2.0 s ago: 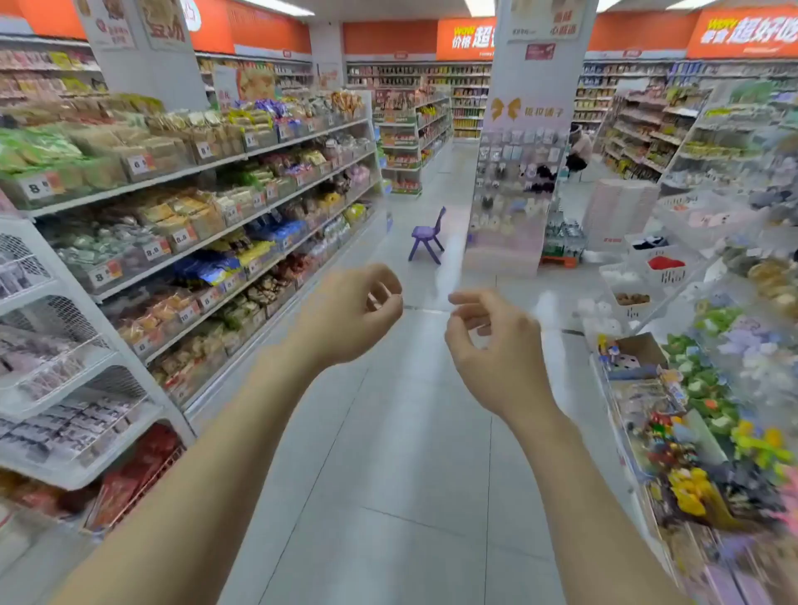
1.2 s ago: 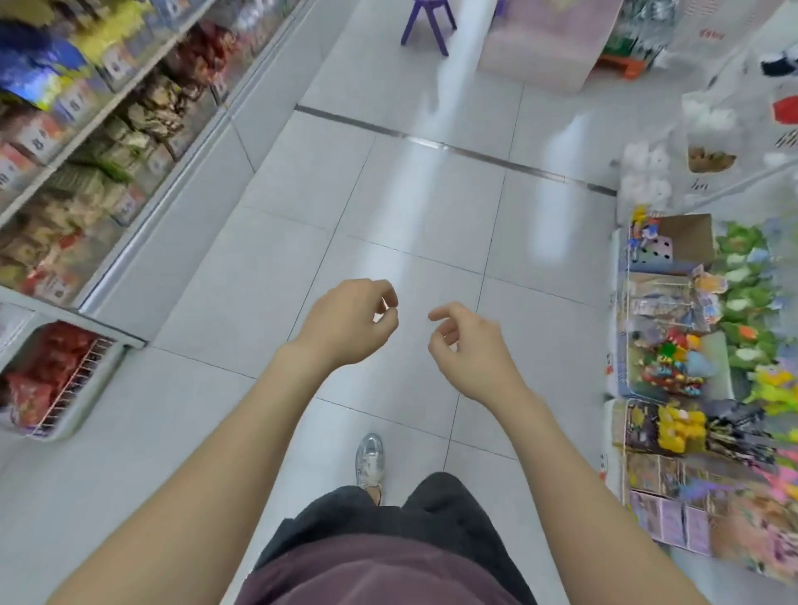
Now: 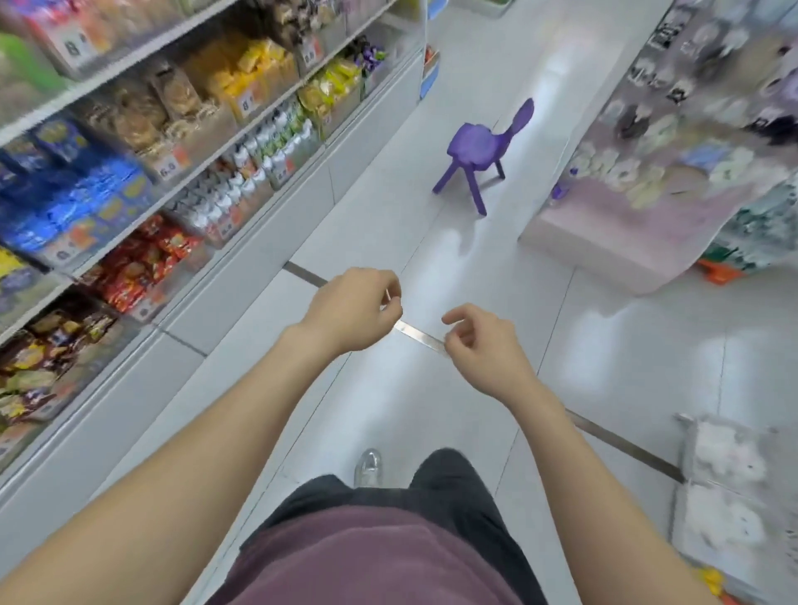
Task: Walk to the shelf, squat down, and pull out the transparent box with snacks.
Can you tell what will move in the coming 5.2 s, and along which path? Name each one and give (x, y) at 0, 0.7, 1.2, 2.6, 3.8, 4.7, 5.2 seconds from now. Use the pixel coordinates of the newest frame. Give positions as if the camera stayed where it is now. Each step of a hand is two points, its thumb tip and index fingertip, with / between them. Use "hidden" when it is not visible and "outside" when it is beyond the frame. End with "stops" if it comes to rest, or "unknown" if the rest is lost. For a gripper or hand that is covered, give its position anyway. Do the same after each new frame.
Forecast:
clear plastic box with red label holder: hidden (398, 43) (398, 43) (398, 43) (397, 30) (406, 29) (410, 24)
left hand: (391, 299)/(394, 303) (440, 29)/(439, 38) outside outside (406, 43)/(402, 37) (414, 48)/(410, 43) (380, 75)/(378, 67)
right hand: (458, 335)/(444, 325) (484, 54)/(477, 53) outside outside (409, 32)/(407, 34) (421, 36)/(420, 35) (392, 60)/(389, 57)

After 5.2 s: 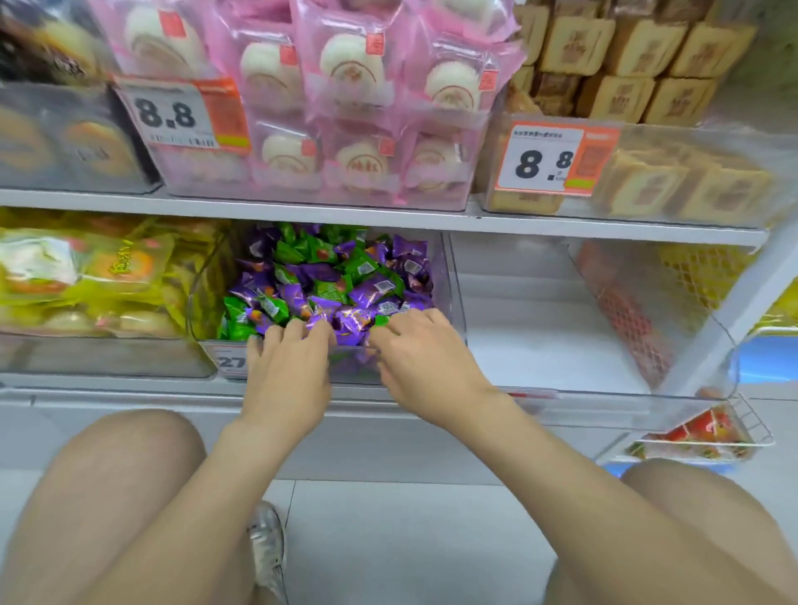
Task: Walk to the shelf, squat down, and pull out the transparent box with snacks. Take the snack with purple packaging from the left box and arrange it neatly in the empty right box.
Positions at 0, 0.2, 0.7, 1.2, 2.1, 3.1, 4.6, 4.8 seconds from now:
clear box of purple and green snacks: (330, 306) (330, 304) (327, 327) stops
purple snack packet: hidden hidden hidden hidden (429, 328) (475, 316) (458, 291) (458, 290)
purple snack packet: hidden hidden hidden hidden (389, 318) (442, 314) (428, 292) (430, 289)
left hand: (314, 372)/(322, 348) (298, 372)/(325, 346) (305, 415)/(329, 384) (394, 390)/(363, 392) (392, 331)/(382, 312) (467, 307)/(466, 298) (424, 297)/(433, 272) (426, 293)/(432, 268)
right hand: (388, 368)/(385, 356) (382, 354)/(377, 345) (392, 385)/(385, 383) (464, 338)/(450, 314) (436, 330)/(424, 325) (490, 310)/(474, 302) (463, 294)/(471, 285) (461, 294)/(470, 290)

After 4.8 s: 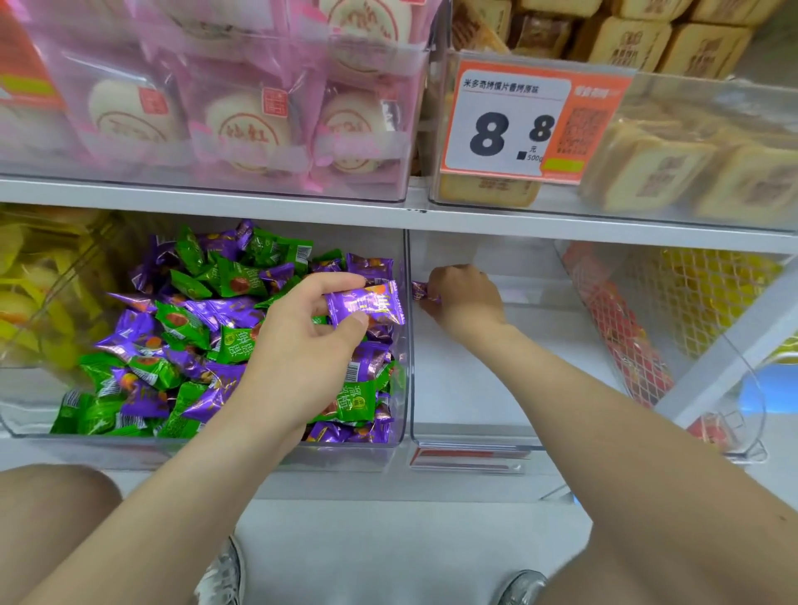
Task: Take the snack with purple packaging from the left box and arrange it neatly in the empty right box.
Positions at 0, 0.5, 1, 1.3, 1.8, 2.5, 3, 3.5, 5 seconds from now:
purple snack packet: (423, 292) (426, 300) (431, 312) (431, 312) (431, 312) (428, 306) (429, 300) (430, 301) hidden
purple snack packet: (365, 304) (426, 323) (454, 288) (428, 285) stops
left hand: (361, 309)/(368, 276) (410, 336)/(404, 292) (427, 333)/(407, 309) (420, 337)/(406, 310) (420, 338)/(406, 309) (421, 337)/(407, 310) (422, 335)/(407, 309) (407, 311)/(389, 314) (402, 311)/(406, 303)
right hand: (425, 298)/(436, 292) (427, 325)/(419, 311) (459, 288)/(451, 281) (438, 296)/(426, 278) (448, 284)/(447, 279) (435, 304)/(433, 300) (444, 289)/(450, 305) (451, 279)/(459, 290) (414, 335)/(406, 314)

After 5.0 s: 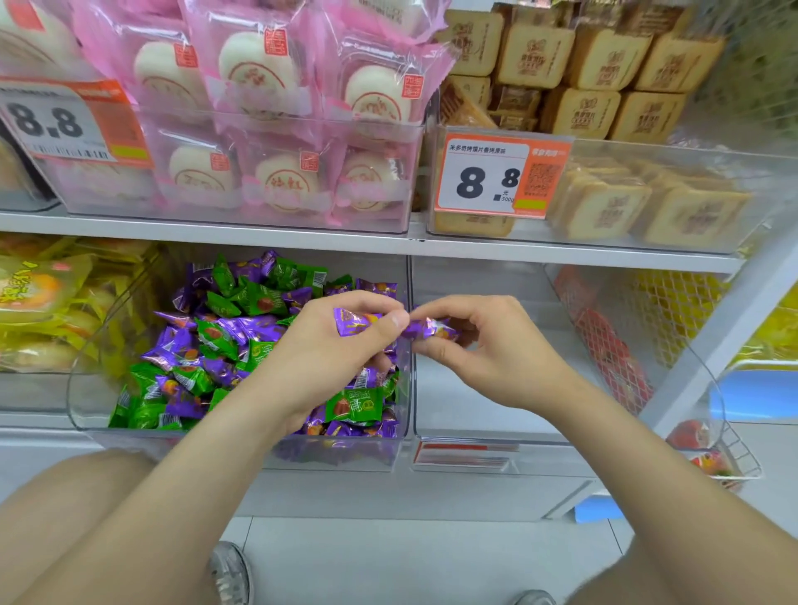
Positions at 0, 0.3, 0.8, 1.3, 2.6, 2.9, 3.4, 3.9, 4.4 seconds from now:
purple snack packet: (354, 322) (384, 325) (368, 320) (376, 322) (435, 341) (434, 339) stops
left hand: (405, 320)/(409, 315) (424, 323)/(419, 330) (401, 330)/(385, 321) (392, 332)/(388, 312) (411, 329)/(407, 321) (409, 330)/(407, 320) (345, 352)/(374, 320) (365, 370)/(357, 351) (360, 385)/(360, 346)
right hand: (416, 342)/(409, 325) (439, 345)/(441, 341) (443, 339)/(442, 334) (438, 334)/(437, 325) (430, 348)/(435, 337) (430, 342)/(435, 330) (441, 319)/(432, 325) (447, 337)/(435, 344) (425, 327)/(416, 324)

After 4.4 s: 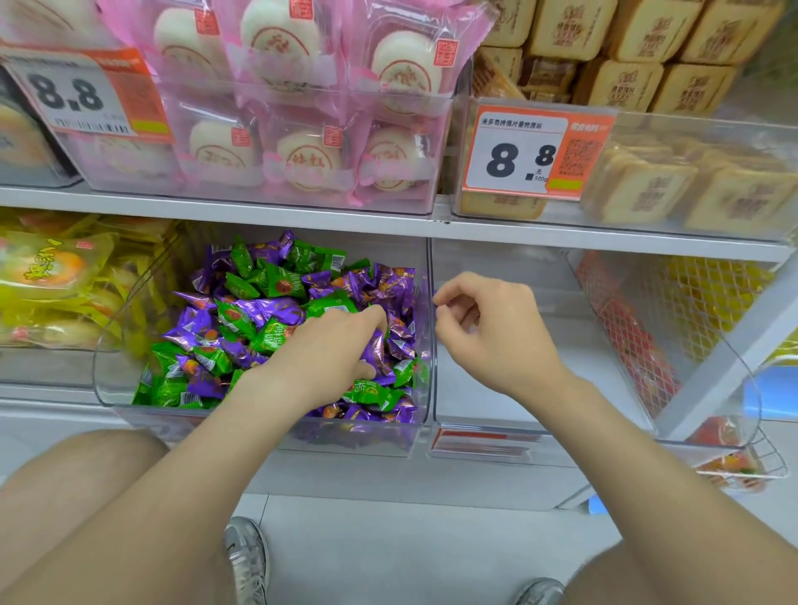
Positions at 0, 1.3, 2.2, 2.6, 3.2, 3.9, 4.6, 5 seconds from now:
purple snack packet: (374, 349) (443, 294) (451, 340) stops
purple snack packet: hidden (412, 273) (410, 308) (413, 304) (491, 305) (456, 350) stops
left hand: (378, 370)/(379, 331) (439, 310)/(417, 323) (403, 314)/(417, 283) (413, 312)/(409, 277) (426, 299)/(432, 301) (402, 322)/(415, 322) (392, 363)/(410, 307) (400, 355)/(411, 324)
right hand: (446, 313)/(437, 310) (446, 314)/(442, 297) (450, 348)/(451, 336) (447, 342)/(457, 329) (476, 315)/(481, 300) (461, 357)/(459, 351) (465, 323)/(461, 317) (470, 323)/(463, 324)

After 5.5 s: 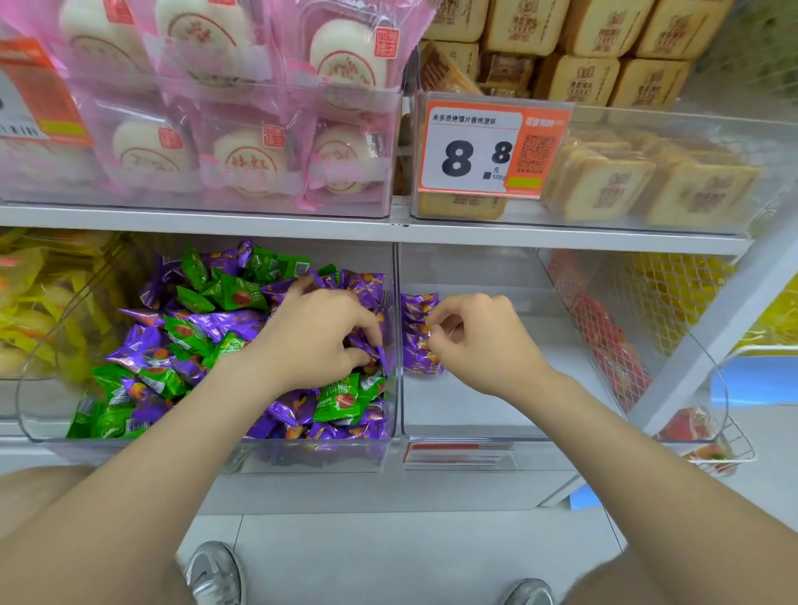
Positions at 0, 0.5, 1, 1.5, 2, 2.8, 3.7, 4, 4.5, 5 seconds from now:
purple snack packet: (364, 343) (360, 339) (445, 316) (445, 358) (430, 376) stops
purple snack packet: hidden hidden (358, 365) (368, 350) (374, 356) (407, 326) (429, 387) (429, 388) (429, 395) (429, 395)
purple snack packet: hidden hidden hidden hidden hidden hidden (366, 372) (363, 359) (359, 336) (457, 319)
left hand: (375, 356)/(379, 341) (354, 341)/(350, 331) (369, 356)/(360, 370) (366, 321)/(367, 328) (368, 319)/(377, 319) (380, 304)/(377, 310) (367, 374)/(388, 353) (368, 386)/(382, 361) (351, 314)/(351, 324) (389, 312)/(378, 346)
right hand: (437, 331)/(428, 334) (373, 331)/(361, 324) (430, 294)/(413, 292) (437, 363)/(439, 353) (436, 373)/(432, 368) (430, 308)/(433, 327) (437, 386)/(434, 382) (439, 386)/(430, 376) (439, 343)/(438, 344) (462, 323)/(454, 318)

